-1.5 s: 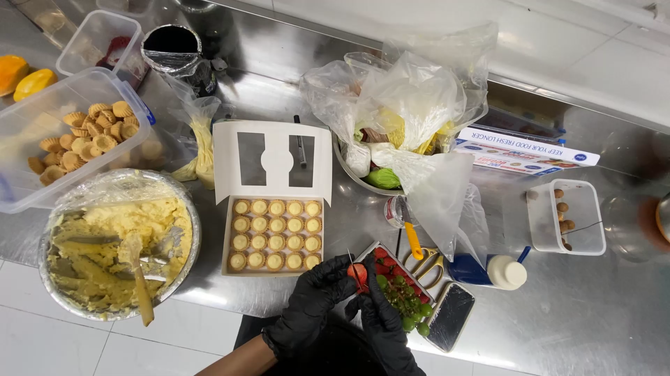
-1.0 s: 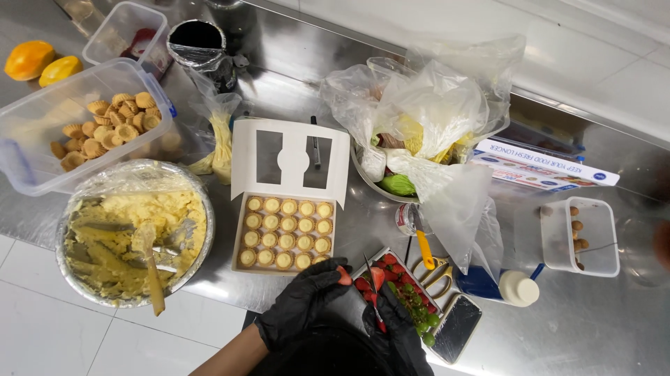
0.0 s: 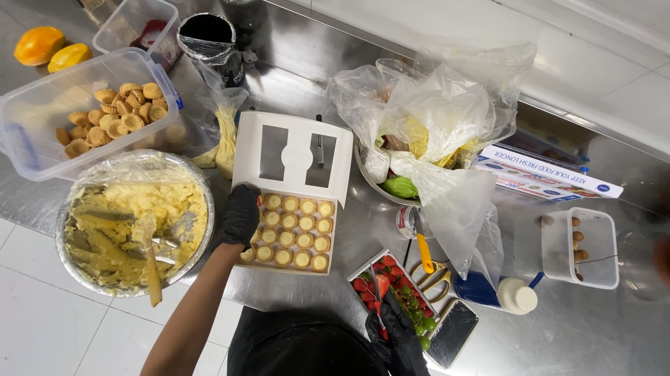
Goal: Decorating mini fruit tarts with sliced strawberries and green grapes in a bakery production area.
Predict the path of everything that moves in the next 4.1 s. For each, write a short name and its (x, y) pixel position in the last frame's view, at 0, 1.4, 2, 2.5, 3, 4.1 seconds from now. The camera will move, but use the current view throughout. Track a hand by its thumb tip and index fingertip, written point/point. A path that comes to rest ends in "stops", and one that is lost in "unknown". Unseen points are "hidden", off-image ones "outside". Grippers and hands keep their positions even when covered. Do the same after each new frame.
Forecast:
small red-handled knife: (378, 303) (360, 306) (382, 303) (404, 300) (437, 303) (395, 310)
strawberry half: (382, 284) (341, 272) (282, 194) stops
left hand: (251, 202)/(257, 193) (331, 272)/(337, 262) (279, 196)/(275, 192) (279, 196)/(273, 192) (378, 269)/(381, 261) (385, 291)/(395, 276)
right hand: (385, 310)/(380, 295) (376, 337)/(364, 340) unknown

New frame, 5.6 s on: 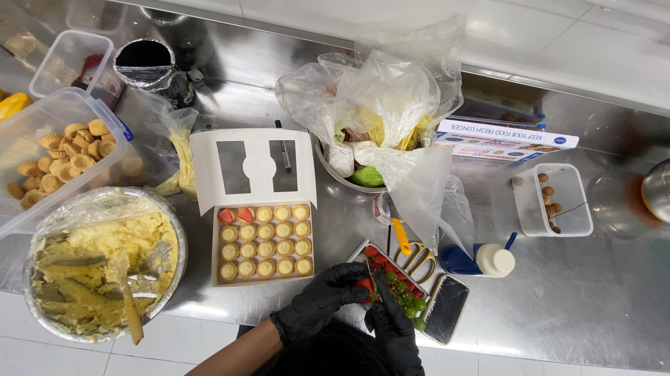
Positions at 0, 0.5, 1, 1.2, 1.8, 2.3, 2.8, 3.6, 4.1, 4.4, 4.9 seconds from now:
small red-handled knife: (375, 291) (374, 294) (368, 287) (366, 286) (361, 280) (372, 296) (375, 290) (360, 290) (375, 292) (407, 293) (419, 290)
strawberry half: (363, 286) (356, 270) (362, 278) (359, 273) (353, 277) (270, 218) (267, 213) stops
strawberry half: (367, 288) (360, 271) (368, 278) (365, 274) (363, 274) (371, 276) (376, 275) (326, 256) (289, 212) stops
left hand: (361, 289)/(368, 272) (351, 275)/(359, 264) (358, 288)/(361, 269) (358, 285)/(361, 266) (346, 282)/(353, 266) (273, 225)/(271, 215) (267, 216)/(265, 211) (322, 259)/(325, 249) (290, 213)/(287, 209) (288, 213)/(285, 209) (357, 284)/(356, 279)
right hand: (375, 309)/(380, 281) (381, 298)/(381, 276) (370, 304)/(379, 271) (369, 306)/(379, 268) (368, 297)/(371, 270) (377, 297)/(374, 276) (382, 295)/(378, 277) (367, 290)/(363, 314) (382, 292)/(378, 314) (412, 296)/(398, 307) (427, 295)/(412, 296)

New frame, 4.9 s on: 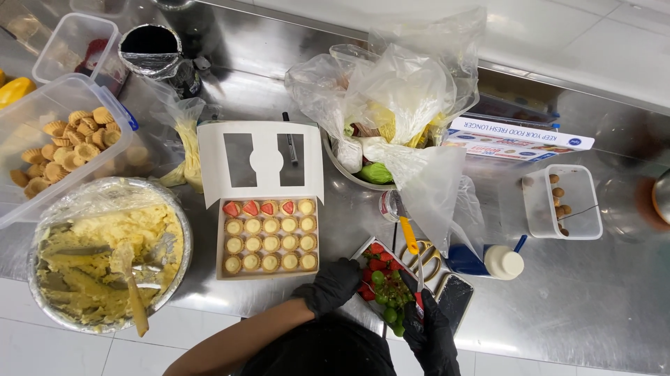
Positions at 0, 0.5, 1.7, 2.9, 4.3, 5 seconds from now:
small red-handled knife: (420, 289) (423, 294) (376, 289) (371, 287) (382, 289) (370, 290)
left hand: (357, 281)/(356, 276) (359, 276)/(361, 266) (359, 272)/(371, 265) (358, 282)/(364, 268) (358, 279)/(366, 265) (359, 282)/(365, 271)
right hand: (427, 294)/(412, 295) (431, 297)/(418, 311) (377, 300)/(381, 277) (373, 299)/(380, 271) (387, 296)/(385, 280) (371, 308)/(383, 270)

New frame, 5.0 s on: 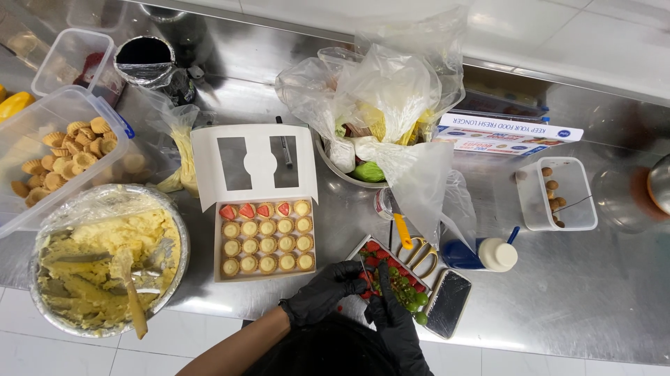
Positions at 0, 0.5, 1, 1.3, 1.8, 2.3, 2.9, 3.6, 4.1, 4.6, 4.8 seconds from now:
small red-handled knife: (372, 288) (371, 291) (372, 291) (374, 292) (380, 287) (377, 292) (385, 294) (399, 297) (390, 303) (375, 298) (373, 295)
red strawberry piece: hidden hidden hidden hidden hidden hidden hidden hidden (358, 269) (373, 274) (369, 272)
left hand: (360, 280)/(366, 269) (359, 273)/(367, 263) (359, 278)/(364, 267) (360, 279)/(366, 267) (365, 276)/(369, 261) (363, 264)/(367, 269) (350, 293)/(347, 287) (356, 292)/(354, 286) (355, 269)/(366, 265) (368, 284)/(375, 267) (366, 283)/(369, 266)
right hand: (373, 307)/(384, 268) (375, 313)/(388, 276) (375, 312)/(385, 271) (374, 310)/(385, 270) (380, 301)/(386, 272) (379, 298)/(386, 275) (384, 301)/(389, 277) (395, 303)/(401, 282) (390, 311)/(393, 289) (376, 305)/(384, 285) (372, 313)/(384, 285)

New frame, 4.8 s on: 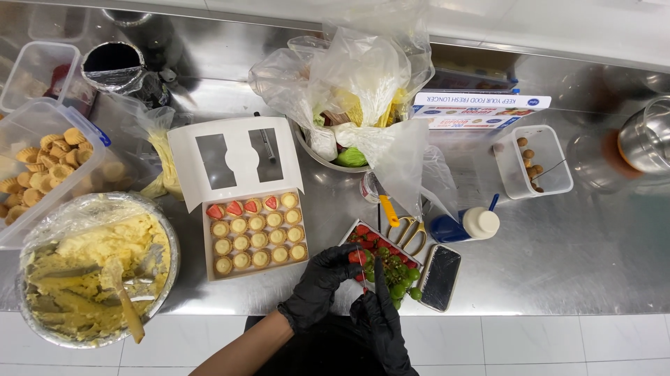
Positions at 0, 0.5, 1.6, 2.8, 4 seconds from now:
small red-handled knife: (364, 281) (364, 288) (362, 269) (366, 285) (411, 282)
red strawberry piece: (356, 257) (357, 262) (355, 265) (297, 203) (295, 206)
left hand: (354, 268)/(356, 251) (355, 278)/(358, 257) (352, 275)/(354, 255) (296, 208)/(294, 203) (372, 279)/(375, 258)
right hand: (364, 298)/(374, 271) (360, 301)/(377, 265) (370, 283)/(373, 262) (363, 353)/(363, 333) (402, 290)/(414, 272)

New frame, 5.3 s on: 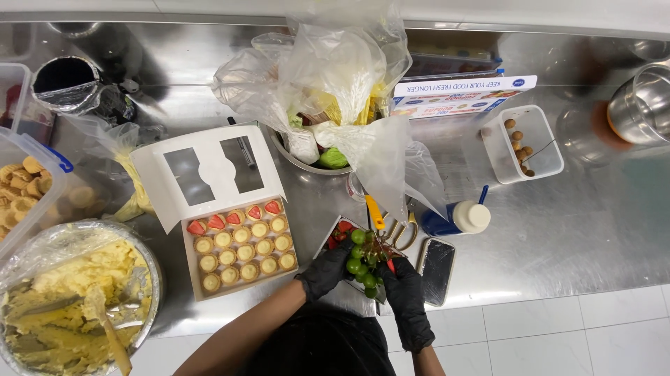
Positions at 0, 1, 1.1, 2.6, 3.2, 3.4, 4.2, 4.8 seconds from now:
small red-handled knife: (387, 258) (390, 267) (399, 271) (355, 295) (344, 290) (355, 294) (352, 294) (349, 294)
green grape: hidden hidden hidden (328, 270) (334, 288) (322, 285) (321, 278) (330, 289)
green grape: hidden hidden (327, 250) (304, 277) (306, 293) (295, 289) (296, 283) (301, 294)
left hand: (352, 241)/(369, 240) (340, 244)/(352, 250) (328, 238)/(334, 247) (327, 286)/(331, 262) (326, 301)/(325, 280) (321, 300)/(323, 276) (318, 290)/(320, 269) (324, 304)/(327, 279)
right hand: (382, 269)/(385, 262) (386, 276)/(383, 273) (390, 277)/(386, 277) (373, 338)/(379, 299) (360, 314)/(359, 270) (375, 334)/(374, 297) unknown

